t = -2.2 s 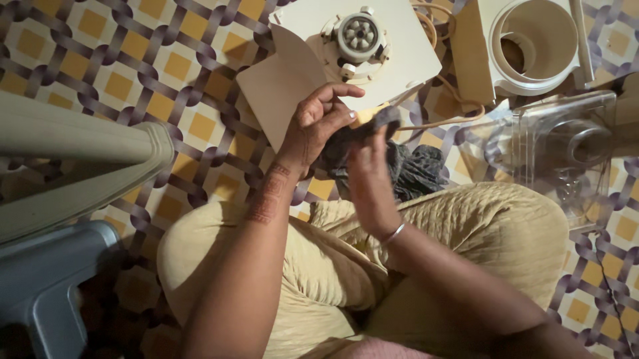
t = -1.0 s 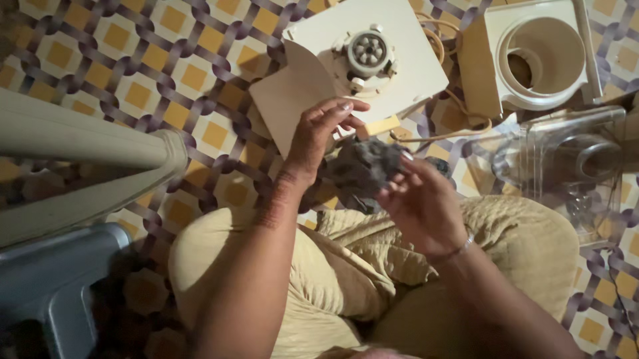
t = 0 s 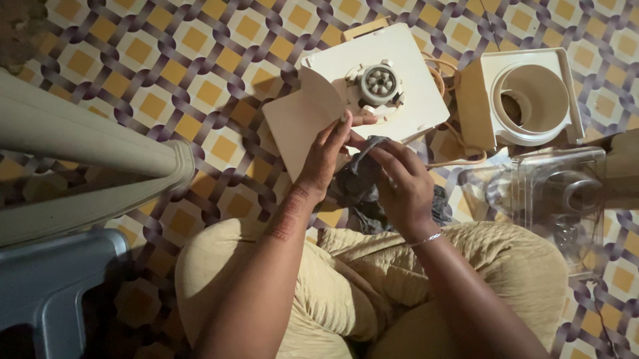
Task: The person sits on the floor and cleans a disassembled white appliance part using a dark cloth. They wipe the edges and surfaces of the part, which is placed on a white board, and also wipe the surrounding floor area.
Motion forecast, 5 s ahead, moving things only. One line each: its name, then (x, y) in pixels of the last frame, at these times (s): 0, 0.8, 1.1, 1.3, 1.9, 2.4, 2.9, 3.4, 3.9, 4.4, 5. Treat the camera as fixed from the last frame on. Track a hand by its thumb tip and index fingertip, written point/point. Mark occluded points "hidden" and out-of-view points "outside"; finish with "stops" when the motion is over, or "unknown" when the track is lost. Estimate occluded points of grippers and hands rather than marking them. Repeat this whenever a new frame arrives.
dark grey cloth: (361, 176) (359, 173) (361, 170) (362, 172) (376, 171) (361, 177) (371, 178) (366, 177) (368, 173) stops
left hand: (344, 112)/(374, 120) (345, 112)/(374, 121) (346, 110)/(373, 120) (351, 114)/(374, 118) (351, 116)/(374, 119) (354, 119)/(373, 122) (355, 117)/(374, 122) (359, 118)/(378, 122) stops
right hand: (378, 169)/(374, 148) (374, 172)/(378, 148) (377, 163)/(380, 142) (376, 165)/(382, 143) (423, 150)/(425, 137) (378, 160)/(379, 149) (404, 154)/(405, 147) (378, 165)/(386, 151) (380, 165)/(389, 144) (375, 169)/(387, 149) (384, 160)/(398, 152)

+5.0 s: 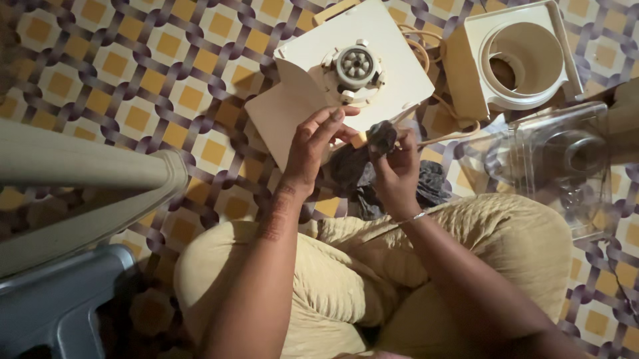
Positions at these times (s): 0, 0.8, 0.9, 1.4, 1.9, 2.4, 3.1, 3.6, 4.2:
left hand: (340, 112)/(356, 112) (341, 118)/(358, 114) (342, 119)/(359, 118) (349, 122)/(365, 123) (352, 126)/(371, 128) (347, 119)/(364, 107) (343, 120)/(362, 113) stops
right hand: (371, 148)/(384, 138) (366, 150)/(383, 150) (362, 151)/(382, 150) (372, 141)/(389, 140) (370, 141)/(386, 137) (362, 144)/(381, 136) (373, 140)/(381, 142) (364, 140)/(373, 139) (357, 144)/(376, 133)

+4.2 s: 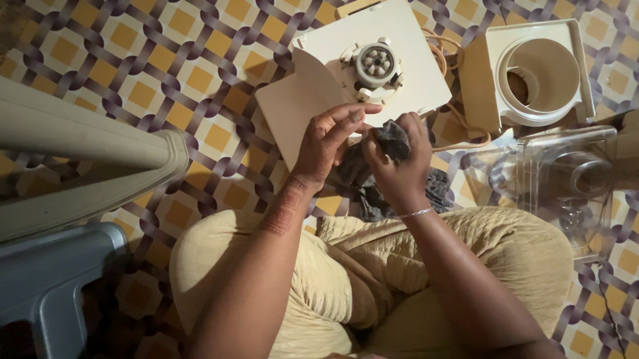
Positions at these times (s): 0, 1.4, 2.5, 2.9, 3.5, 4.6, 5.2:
left hand: (359, 114)/(376, 108) (352, 114)/(371, 107) (352, 111)/(368, 97) (353, 112)/(369, 100) stops
right hand: (369, 139)/(390, 129) (378, 126)/(382, 134) (383, 125)/(382, 129) (387, 127)/(386, 135) (368, 144)/(385, 136) (378, 144)/(388, 129) (379, 145)/(396, 130)

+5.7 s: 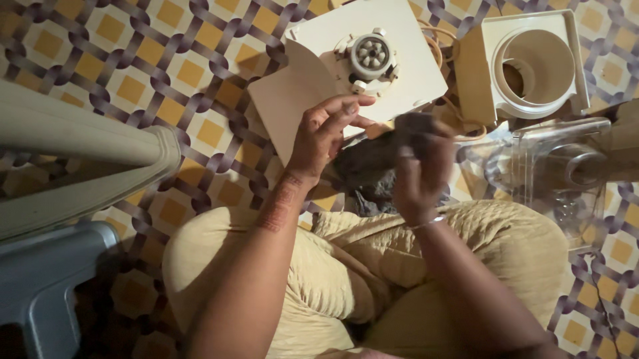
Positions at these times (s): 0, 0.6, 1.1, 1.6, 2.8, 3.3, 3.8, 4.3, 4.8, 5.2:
dark grey cloth: (377, 155) (367, 153) (364, 158) (361, 158) (365, 159) stops
left hand: (352, 106)/(368, 100) (352, 106)/(368, 104) (354, 105)/(369, 104) (355, 103)/(370, 104) (363, 111)/(377, 119) stops
right hand: (405, 150)/(421, 132) (384, 144)/(398, 137) (382, 142)/(398, 135) (376, 147)/(387, 137) (402, 131)/(409, 127) (400, 128)/(404, 126) (397, 121)/(387, 120) (416, 121)/(415, 128) (400, 125)/(399, 124) (400, 127)/(398, 121)

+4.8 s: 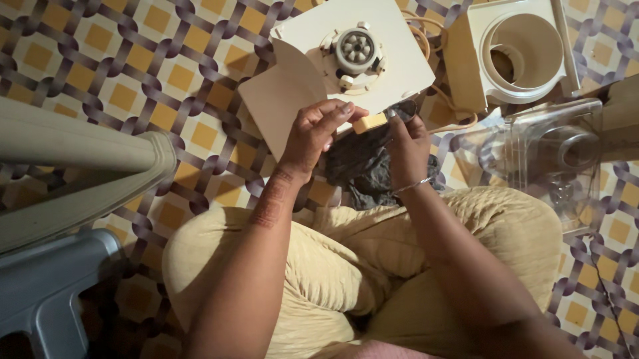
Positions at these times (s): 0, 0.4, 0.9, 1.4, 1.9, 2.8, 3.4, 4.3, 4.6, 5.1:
dark grey cloth: (359, 154) (361, 153) (362, 155) (358, 151) (355, 154) (350, 156) (342, 160) (345, 156) (353, 151) (368, 158)
left hand: (349, 105)/(364, 114) (350, 106)/(365, 113) (348, 106)/(364, 113) (347, 106)/(363, 113) (357, 116)/(362, 119) (357, 115)/(356, 115) (335, 122)/(322, 110) (341, 124)/(331, 109) stops
right hand: (394, 115)/(393, 115) (394, 118)/(392, 112) (393, 122)/(391, 120) (398, 120)/(394, 121) (389, 130)/(378, 129) (345, 183)/(366, 139) (342, 167)/(351, 123) (328, 178)/(355, 130) (337, 163)/(366, 116) (317, 188)/(360, 134)

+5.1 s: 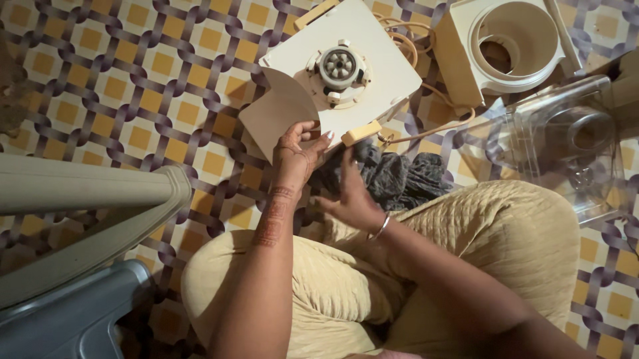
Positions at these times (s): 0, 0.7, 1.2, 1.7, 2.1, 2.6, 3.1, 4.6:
dark grey cloth: (361, 164) (351, 162) (342, 172) (339, 166) (334, 166) (336, 176) (340, 178) (345, 173)
right hand: (316, 199)/(350, 142) (331, 177)/(358, 135) (340, 157)/(348, 129) (344, 162)/(346, 141) (332, 178)/(338, 142) (346, 152)/(347, 137) (315, 199)/(307, 167) (315, 199)/(333, 155)

